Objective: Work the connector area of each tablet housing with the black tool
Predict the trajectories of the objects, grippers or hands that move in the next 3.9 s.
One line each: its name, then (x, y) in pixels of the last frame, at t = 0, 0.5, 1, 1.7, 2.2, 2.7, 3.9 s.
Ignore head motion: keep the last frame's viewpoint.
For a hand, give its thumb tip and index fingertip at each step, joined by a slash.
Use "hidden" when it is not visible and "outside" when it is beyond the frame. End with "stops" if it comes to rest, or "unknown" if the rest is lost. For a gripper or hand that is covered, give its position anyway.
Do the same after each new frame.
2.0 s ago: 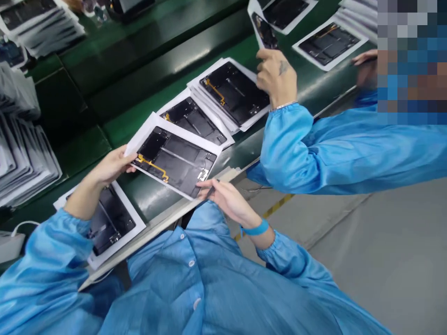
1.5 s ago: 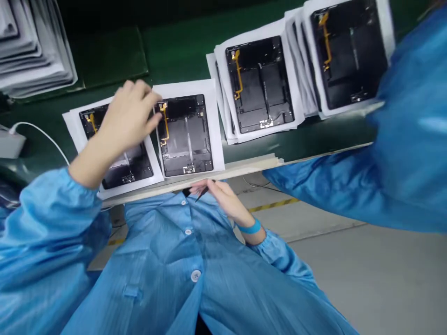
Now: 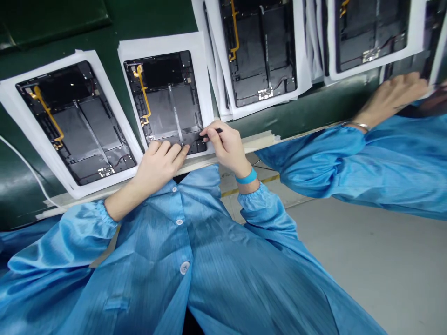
black pry tool: (211, 133) (213, 136) (205, 144) (210, 145) (206, 146) stops
left hand: (179, 156)/(188, 147) (180, 154)/(186, 145) (181, 153)/(184, 155) (182, 153)/(186, 159) (182, 157)/(187, 154) (185, 158)/(183, 151) (181, 157)/(191, 152)
right hand: (209, 129)/(200, 140) (209, 134)/(202, 142) (206, 141)/(194, 147) (211, 142)/(197, 147) (205, 146)/(195, 149) stops

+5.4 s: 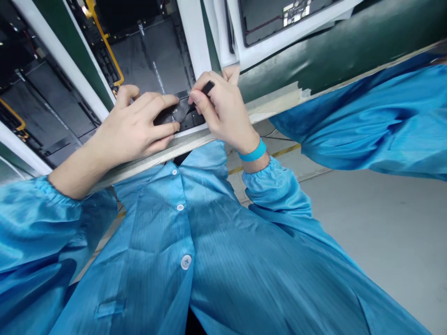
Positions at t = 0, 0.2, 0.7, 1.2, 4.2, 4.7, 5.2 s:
black pry tool: (200, 96) (206, 91) (215, 92) (215, 90) (340, 81) (320, 47) (261, 104)
black tablet housing on white sheet: (288, 9) (288, 9) (288, 9) (288, 9) (288, 9) outside outside
left hand: (170, 135)/(182, 129) (171, 134)/(181, 129) (174, 132)/(190, 115) (183, 118)/(188, 109) outside outside outside
right hand: (192, 91)/(191, 106) (198, 85)/(193, 104) (209, 83)/(200, 104) (214, 76)/(200, 102) outside/(330, 104) outside/(311, 13) (281, 66)/(234, 82)

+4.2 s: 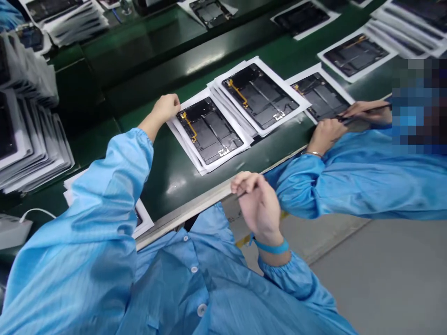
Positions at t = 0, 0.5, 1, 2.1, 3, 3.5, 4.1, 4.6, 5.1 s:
black pry tool: (241, 189) (239, 168) (219, 194) (184, 188) (192, 189) (189, 196) stops
black tablet housing on white sheet: (210, 130) (204, 136) (183, 160) (159, 175) stops
left hand: (178, 110)/(180, 108) (171, 125)/(170, 129) (158, 141)/(149, 146) (177, 209)/(180, 201) (176, 207)/(181, 200) (167, 208)/(180, 209) (175, 211)/(178, 207) (176, 211)/(180, 205) (175, 212)/(180, 205)
right hand: (258, 177)/(245, 195) (245, 156)/(231, 156) (219, 183)/(205, 185) (176, 189)/(183, 194) (186, 191)/(189, 196) (185, 196)/(185, 201) stops

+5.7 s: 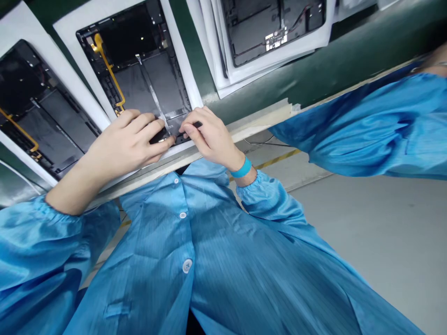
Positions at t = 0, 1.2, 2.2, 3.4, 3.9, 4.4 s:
black pry tool: (190, 128) (185, 122) (193, 115) (194, 117) (199, 115) (205, 112)
left hand: (162, 148)/(171, 140) (168, 149)/(173, 145) (171, 147)/(173, 144) (172, 145)/(183, 133) (171, 146)/(184, 132) (176, 143)/(183, 130)
right hand: (185, 127)/(179, 133) (178, 122)/(178, 129) (186, 111)/(181, 121) (189, 115)/(182, 122) (196, 110)/(186, 121) (202, 106)/(190, 119)

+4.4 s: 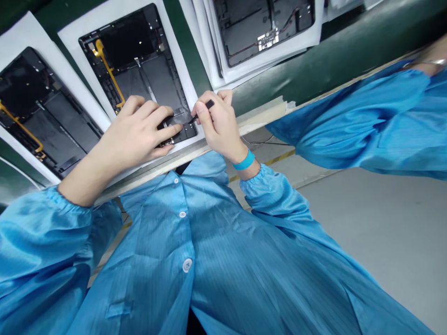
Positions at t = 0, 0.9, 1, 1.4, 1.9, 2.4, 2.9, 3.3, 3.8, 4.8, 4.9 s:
black pry tool: (202, 111) (198, 114) (198, 114) (196, 117) (196, 115) (193, 118) (202, 109) (203, 108) (190, 172) hidden hidden
black tablet housing on white sheet: (135, 80) (135, 80) (135, 80) (135, 80) (135, 80) (135, 80) (135, 80) (135, 80) (151, 99) (53, 134) (52, 146)
left hand: (175, 141)/(181, 129) (176, 145)/(177, 130) (176, 145)/(178, 129) (177, 144)/(178, 129) (174, 144)/(176, 127) (176, 143)/(176, 128) (180, 148)/(185, 122) (174, 145)/(184, 124) (96, 44)/(101, 25) outside outside
right hand: (198, 104)/(188, 118) (194, 112)/(185, 122) (193, 112)/(185, 123) (190, 116)/(183, 124) (193, 114)/(185, 122) (184, 118)/(180, 123) (198, 102)/(187, 118) (198, 101)/(190, 121) (191, 157)/(190, 172) (146, 130)/(162, 146) (119, 138)/(148, 151)

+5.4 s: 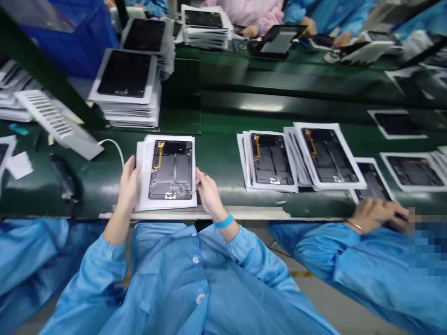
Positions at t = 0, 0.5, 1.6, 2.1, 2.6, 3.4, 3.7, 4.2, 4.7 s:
black pry tool: (203, 177) (203, 178) (286, 206) (277, 200) (233, 222) (254, 196) (260, 196) (246, 194) (245, 194)
black tablet housing on white sheet: (171, 169) (164, 178) stops
black tablet housing on white sheet: (271, 159) (271, 159) (260, 156) (258, 156) (232, 170) (219, 170) (221, 170) stops
left hand: (139, 167)/(132, 154) (147, 168)/(128, 143) (241, 131)/(239, 133) (240, 136)/(233, 137) (223, 152)/(205, 150) (196, 173)/(195, 171) (203, 172)/(199, 168) (222, 201)/(225, 198) (222, 205)/(226, 199)
right hand: (198, 169)/(195, 185) (201, 170)/(195, 184) (299, 198)/(277, 193) (284, 189)/(271, 187) (243, 208)/(219, 205) (254, 193)/(239, 196) (261, 192)/(245, 195) (247, 189)/(236, 195) (246, 191)/(235, 194)

